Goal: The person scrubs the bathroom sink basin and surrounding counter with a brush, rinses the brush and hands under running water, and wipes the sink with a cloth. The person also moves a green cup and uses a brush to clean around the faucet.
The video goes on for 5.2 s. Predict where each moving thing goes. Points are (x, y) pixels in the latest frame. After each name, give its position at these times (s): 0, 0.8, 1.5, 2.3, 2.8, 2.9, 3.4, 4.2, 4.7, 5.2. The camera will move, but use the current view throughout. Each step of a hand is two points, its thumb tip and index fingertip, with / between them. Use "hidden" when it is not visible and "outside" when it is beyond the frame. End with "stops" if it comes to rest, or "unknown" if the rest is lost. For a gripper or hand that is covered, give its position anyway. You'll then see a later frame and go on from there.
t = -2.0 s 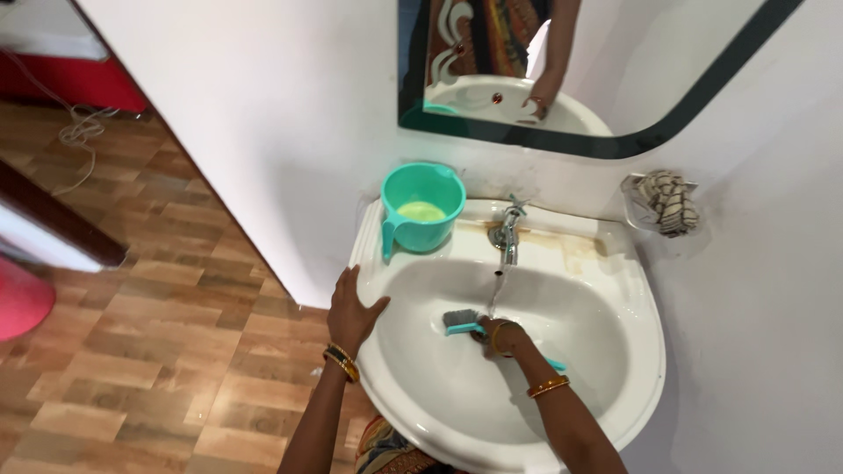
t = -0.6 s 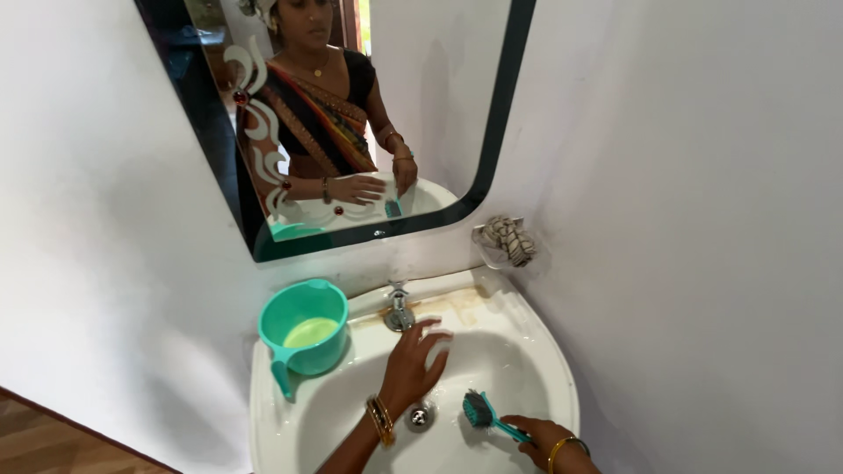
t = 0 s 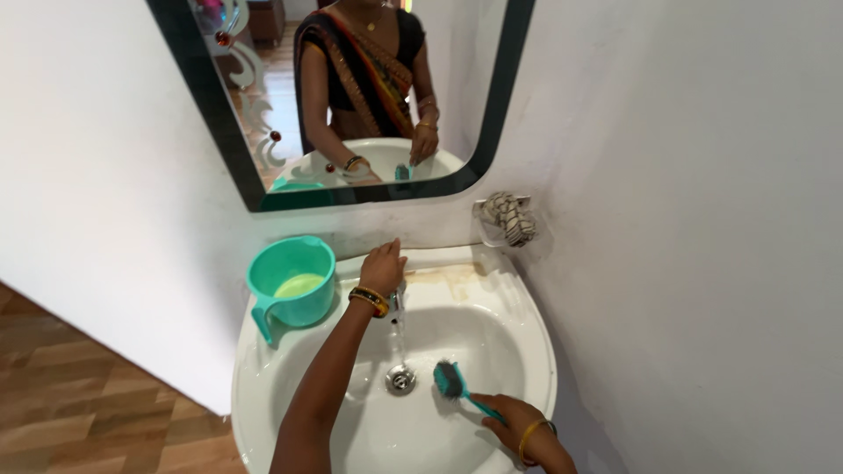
teal scrub brush: (479, 404) (396, 365) (396, 365) (454, 351) (595, 264) (588, 230) (475, 218) (466, 214) stops
striped grey cloth: (508, 217) (508, 217) (508, 217) (508, 217) (505, 227) (492, 237) (420, 330) (425, 329) (458, 273) (441, 271)
chrome faucet handle: (385, 256) (385, 256) (398, 268) (383, 251) stops
left hand: (404, 257)/(395, 239) (358, 321)/(365, 316) (389, 269)/(406, 264) (435, 246)/(454, 236) (494, 234)/(503, 221) (478, 255)/(482, 235) (411, 345)/(412, 317) (398, 329)/(411, 333) (425, 309)/(429, 303) (340, 348)/(337, 326)
right hand: (483, 424)/(473, 400) (417, 300)/(410, 299) (477, 310)/(473, 298) (491, 365)/(486, 353) (617, 264)/(630, 256) (607, 234)/(608, 223) (432, 224)/(428, 217) (455, 334)/(460, 326) (497, 272)/(502, 250) (424, 284)/(452, 259)

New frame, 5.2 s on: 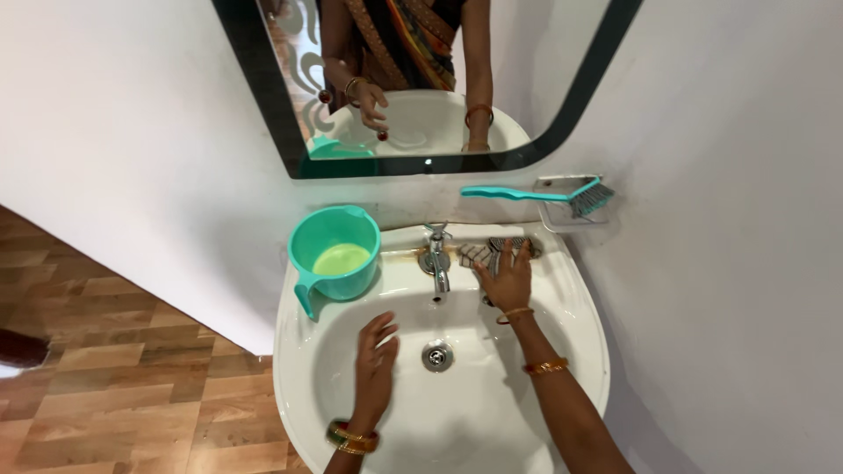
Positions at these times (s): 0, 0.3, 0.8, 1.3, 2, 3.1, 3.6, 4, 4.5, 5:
striped grey cloth: (498, 254) (469, 247) (496, 290) (481, 278) (540, 278) outside outside (345, 473) (340, 293) (410, 251)
green plastic mug: (336, 253) (336, 253) (336, 253) (336, 253) (336, 253) (332, 276) (345, 337) (313, 359) (249, 316) (287, 270)
left hand: (395, 339)/(392, 314) (373, 339)/(372, 321) (422, 343)/(422, 329) (414, 338)/(409, 321) (387, 323)/(385, 311) (309, 296)/(290, 279) (305, 357)/(287, 342) (258, 390)/(241, 377) (201, 353)/(185, 342) (244, 292)/(235, 281)
right hand: (476, 265)/(508, 239) (455, 264)/(467, 240) (507, 260)/(506, 256) (505, 252)/(506, 240) (511, 276)/(523, 255) outside/(389, 454) outside/(446, 467) (339, 472)/(327, 451) (282, 308)/(280, 281) (395, 269)/(415, 246)

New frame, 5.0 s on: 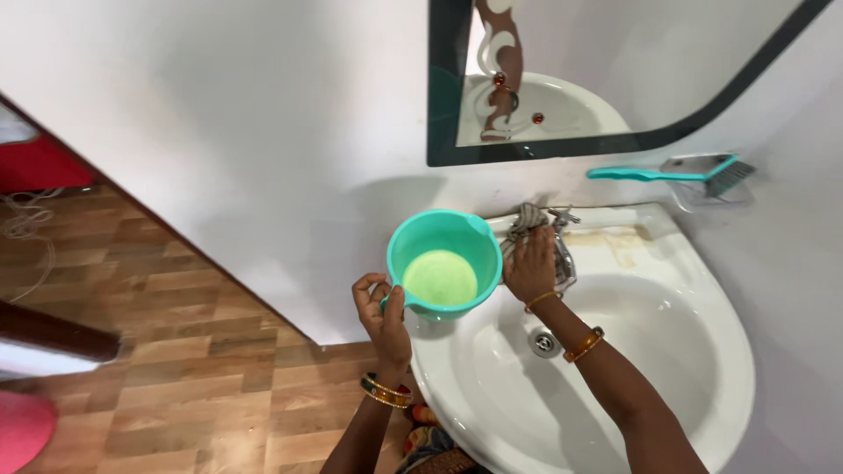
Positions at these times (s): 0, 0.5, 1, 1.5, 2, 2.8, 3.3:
striped grey cloth: (535, 241) (534, 274) (500, 301) (549, 282) (605, 260) (532, 349) (487, 412)
green plastic mug: (444, 265) (451, 262) (449, 250) (463, 256) (466, 247) stops
left hand: (396, 290)/(384, 279) (399, 274)/(388, 260) (405, 267)/(395, 255) (422, 267)/(413, 258) (423, 264)/(410, 249) (440, 362)/(417, 342) (432, 360)/(415, 341)
right hand: (498, 260)/(515, 236) (440, 284)/(447, 261) (454, 330)/(458, 308) (525, 312)/(521, 288) (567, 268)/(575, 243) (491, 330)/(530, 324) (490, 387)/(465, 402)

